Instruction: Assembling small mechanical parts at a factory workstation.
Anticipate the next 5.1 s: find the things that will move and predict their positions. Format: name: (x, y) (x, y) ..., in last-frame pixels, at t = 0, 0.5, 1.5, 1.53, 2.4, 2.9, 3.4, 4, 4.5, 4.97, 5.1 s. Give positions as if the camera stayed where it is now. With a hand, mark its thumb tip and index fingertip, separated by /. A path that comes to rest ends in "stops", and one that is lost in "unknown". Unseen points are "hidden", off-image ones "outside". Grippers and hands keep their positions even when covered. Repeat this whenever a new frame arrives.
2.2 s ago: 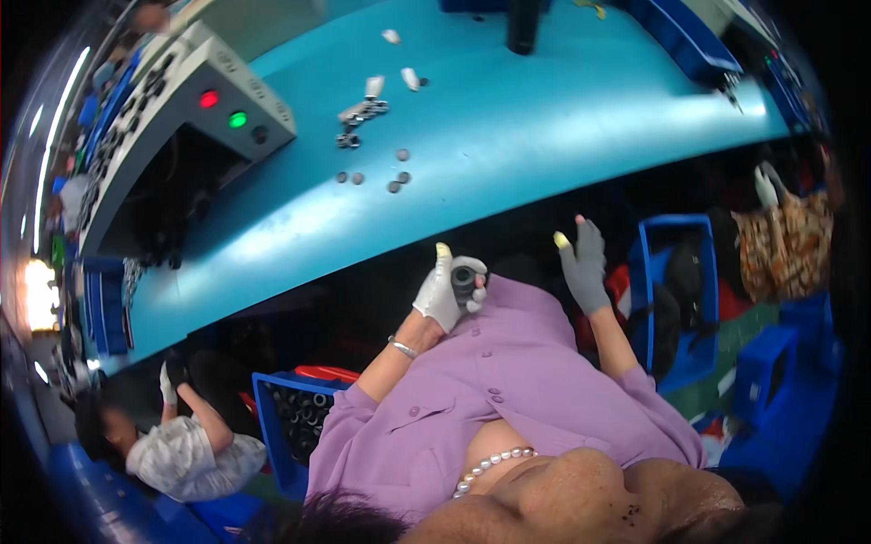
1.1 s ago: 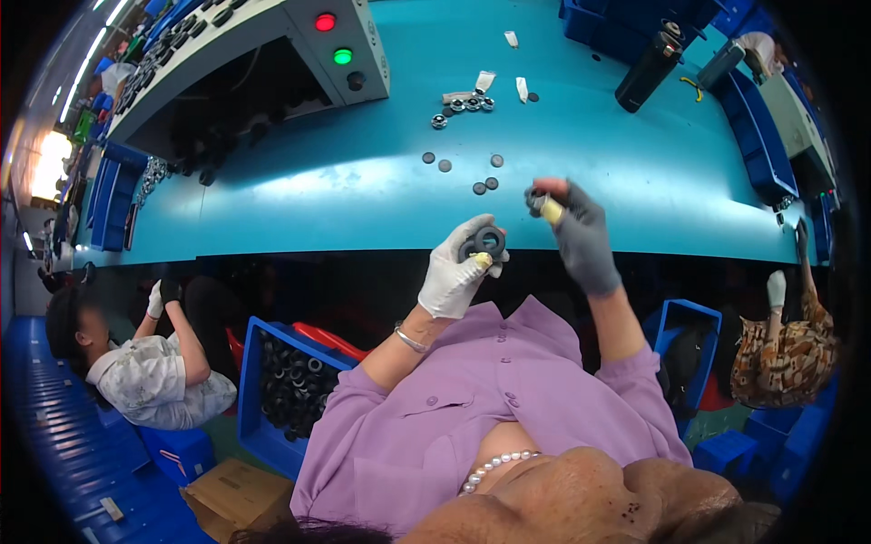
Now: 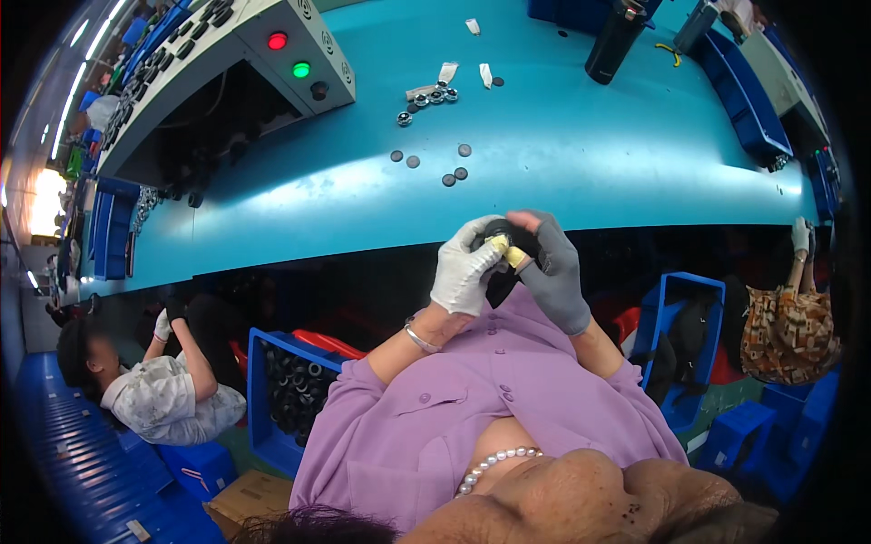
black plastic ring: (501, 234) (507, 226) (518, 231) (518, 231) hidden hidden hidden hidden hidden hidden hidden
black plastic ring: hidden hidden hidden hidden (446, 232) (420, 215) (483, 216) (489, 223) (497, 233) (520, 245) (524, 251)
shiny metal insert: (404, 118) (404, 118) (404, 118) (404, 118) (404, 118) (436, 142) (489, 218) (492, 227) (507, 236) (519, 244) (525, 251)
left hand: (502, 239)/(502, 221) (509, 229)/(508, 215) (520, 240)/(517, 226) (521, 241)/(518, 227) (435, 234)/(447, 209) (395, 220)/(419, 195) (477, 222)/(484, 203) (496, 225)/(492, 205) (496, 233)/(496, 229) (504, 227)/(507, 245) (511, 233)/(513, 250)
right hand: (520, 252)/(510, 223) (527, 248)/(521, 221) (542, 240)/(533, 224) (543, 241)/(534, 225) (473, 154)/(456, 143) (445, 148)/(437, 139) (505, 229)/(494, 208) (515, 236)/(506, 213) (516, 245)/(517, 228) (527, 264)/(524, 227) (533, 269)/(530, 230)

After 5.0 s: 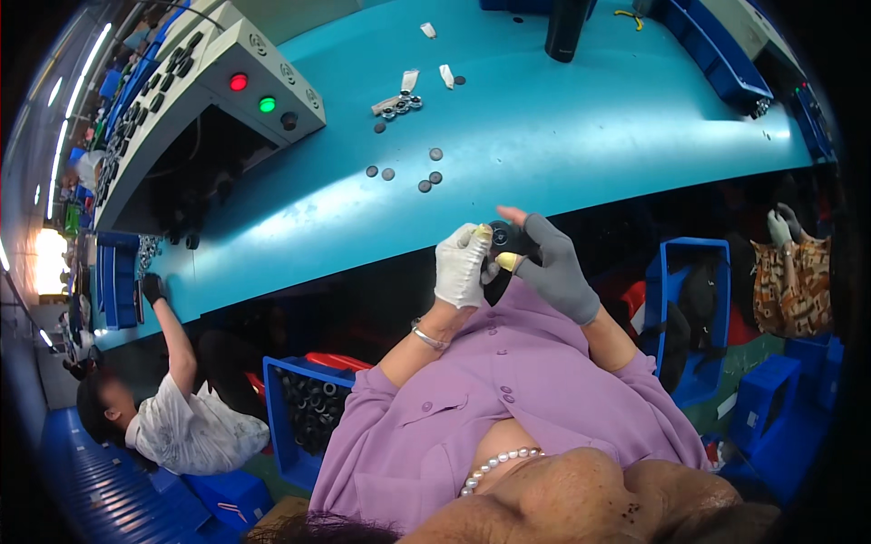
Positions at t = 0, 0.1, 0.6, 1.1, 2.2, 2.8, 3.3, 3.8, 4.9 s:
black plastic ring: (502, 237) (508, 242) (519, 254) (541, 277) hidden hidden hidden hidden hidden
black plastic ring: hidden hidden hidden hidden (434, 226) (473, 218) (478, 221) (481, 235) (493, 229)
shiny metal insert: (501, 237) (508, 242) (520, 256) (542, 281) hidden hidden hidden hidden hidden
shiny metal insert: (415, 102) (415, 102) (415, 102) (415, 102) (459, 122) (479, 216) (477, 221) (482, 237) (494, 231)
left hand: (484, 222)/(491, 240) (492, 227)/(497, 243) (522, 261)/(517, 253) (532, 286)/(530, 278) (422, 238)/(430, 192) (479, 228)/(468, 198) (472, 224)/(471, 203) (495, 242)/(473, 224) (484, 230)/(487, 223)
right hand: (512, 255)/(503, 218) (519, 259)/(510, 220) (536, 256)/(526, 234) (558, 279)/(551, 264) (468, 126)/(462, 122) (492, 215)/(478, 200) (489, 231)/(475, 209) (503, 246)/(486, 211) (510, 228)/(492, 213)

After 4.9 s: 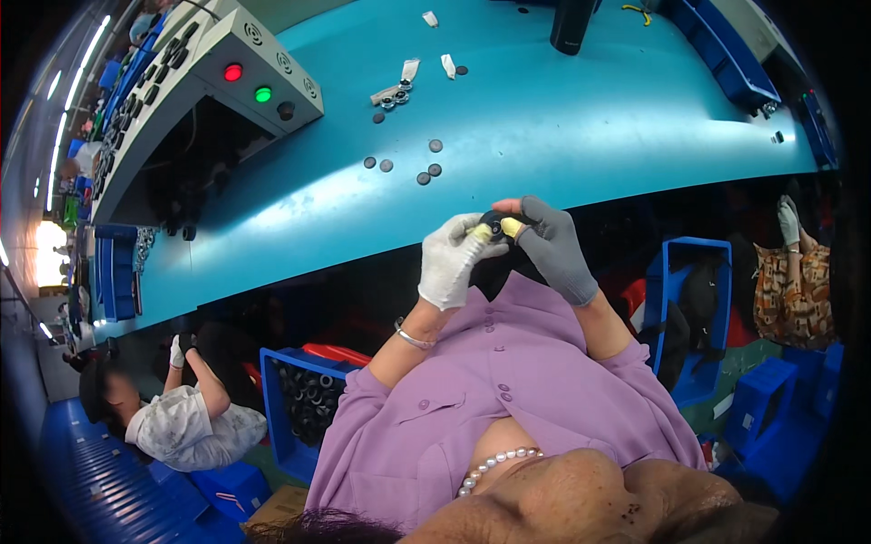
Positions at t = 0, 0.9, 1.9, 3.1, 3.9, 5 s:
black plastic ring: (495, 226) (508, 248) hidden hidden hidden hidden
black plastic ring: hidden hidden hidden (274, 159) (420, 155) (478, 174)
shiny metal insert: (401, 98) (401, 98) (401, 98) (441, 104) (470, 135) (478, 177)
shiny metal insert: (388, 103) (388, 103) (388, 103) (441, 115) (462, 109) (462, 109)
left hand: (486, 227)/(489, 219) (489, 244)/(484, 236) (223, 144)/(215, 134) (256, 152)/(263, 150) (394, 158)/(422, 145) (475, 178)/(477, 173)
right hand: (513, 226)/(494, 209) (525, 252)/(513, 241) (560, 264)/(546, 254) (448, 115)/(448, 104) (480, 145)/(469, 129) (492, 185)/(478, 160)

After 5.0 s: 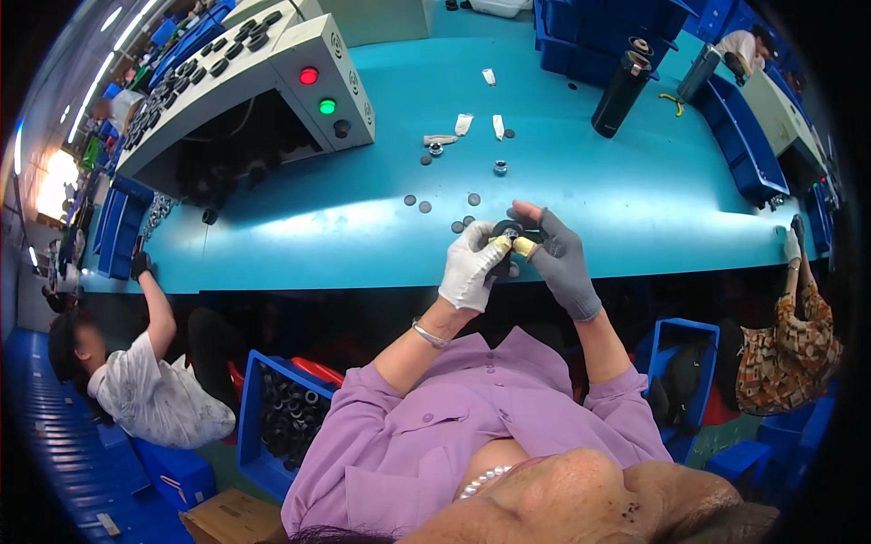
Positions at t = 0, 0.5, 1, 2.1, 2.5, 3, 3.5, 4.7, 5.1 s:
black plastic ring: (508, 233) (519, 245) (515, 243) (554, 286) hidden hidden hidden hidden hidden
black plastic ring: hidden hidden hidden (522, 298) (510, 326) (483, 278) (491, 273) (502, 275) (507, 273)
shiny metal insert: (510, 235) (522, 249) hidden (555, 286) hidden hidden hidden hidden hidden
shiny metal insert: (501, 167) (501, 167) (501, 167) (501, 167) (501, 167) (501, 168) (528, 249) (524, 273) (513, 272)
left hand: (504, 236)/(506, 231) (520, 257)/(514, 235) (514, 245)/(509, 233) (523, 265)/(529, 277) (502, 325)/(518, 307) (478, 279)/(494, 266) (483, 273)/(496, 252) (495, 272)/(506, 265) (489, 264)/(516, 272)
right hand: (519, 246)/(511, 220) (535, 255)/(528, 230) (531, 258)/(534, 234) (565, 298)/(557, 279) (614, 315)/(612, 297) (508, 174)/(502, 164) (536, 257)/(523, 236) (535, 278)/(526, 257) (528, 283)/(516, 259)

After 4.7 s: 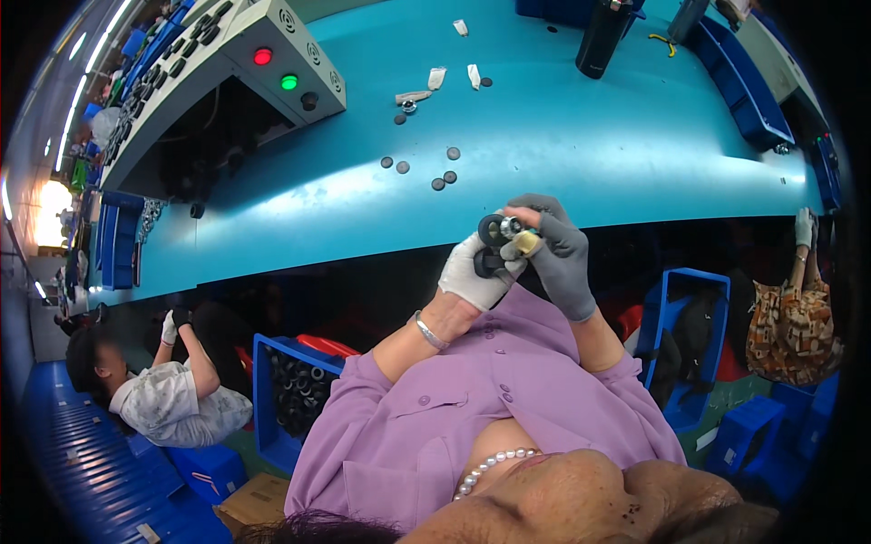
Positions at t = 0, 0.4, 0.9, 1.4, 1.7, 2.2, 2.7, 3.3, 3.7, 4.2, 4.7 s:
black plastic ring: (493, 230) (496, 228) (501, 225) (502, 221) (507, 214) (513, 211) (525, 226) hidden hidden hidden hidden
black plastic ring: hidden hidden hidden hidden hidden hidden hidden (468, 287) (453, 257) (419, 218) (478, 185)
black plastic ring: hidden hidden hidden hidden hidden hidden hidden (450, 295) (437, 288) (419, 246) (458, 218)
shiny metal insert: (408, 106) (408, 106) (408, 106) (408, 106) (408, 106) (408, 106) (408, 106) (408, 106) (408, 106) (443, 128) (506, 168)
left hand: (485, 228)/(496, 219) (475, 219)/(506, 225) (505, 233)/(502, 210) (504, 225)/(500, 211) (507, 216)/(508, 214) (503, 206)/(505, 198) (526, 228)/(522, 218) (457, 267)/(485, 258) (446, 261)/(464, 232) (413, 214)/(427, 192) (463, 191)/(479, 176)
right hand: (524, 231)/(513, 209) (519, 237)/(503, 212) (522, 240)/(510, 208) (524, 232)/(519, 209) (528, 231)/(519, 206) (542, 221)/(532, 198) (547, 239)/(534, 214) (611, 271)/(603, 261) (451, 123)/(436, 112) (452, 127)/(444, 121) (523, 179)/(503, 158)

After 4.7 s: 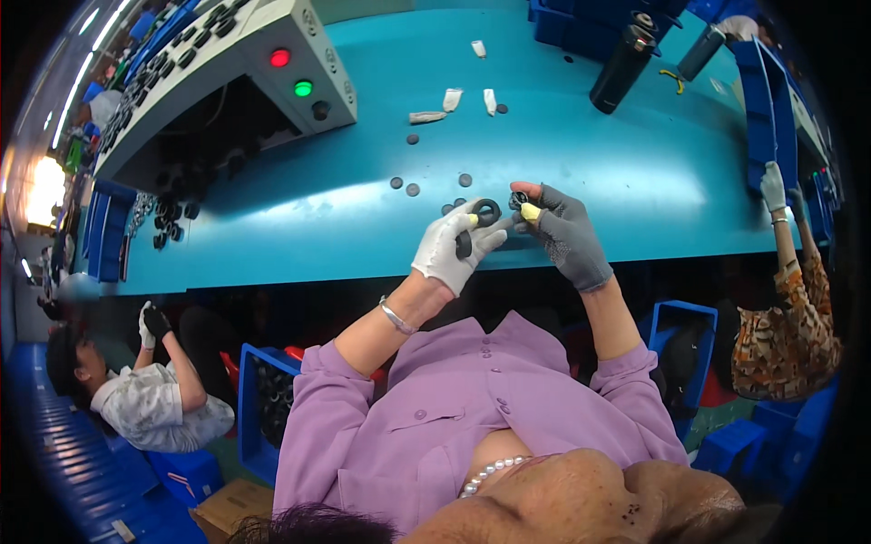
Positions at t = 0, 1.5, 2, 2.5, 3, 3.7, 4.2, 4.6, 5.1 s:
black plastic ring: (486, 212) (515, 225) (527, 218) (527, 227) (527, 220) hidden hidden hidden hidden
black plastic ring: (463, 245) hidden hidden hidden (505, 253) (459, 230) (419, 216) (292, 150) hidden
shiny metal insert: (519, 200) hidden (530, 222) (529, 223) (528, 223) hidden hidden hidden hidden
left hand: (471, 218)/(487, 203) (520, 229)/(514, 218) (518, 212)/(521, 218) (527, 227)/(520, 224) (511, 208)/(519, 220) (465, 244)/(452, 197) (429, 227)/(418, 194) (306, 149)/(289, 138) (275, 122)/(265, 113)
right hand: (533, 211)/(514, 188) (534, 247)/(527, 218) (548, 222)/(534, 199) (549, 237)/(537, 212) (545, 226)/(527, 207) (597, 300)/(596, 293) (598, 287)/(590, 272) (609, 245)/(603, 233) (656, 199)/(653, 186)

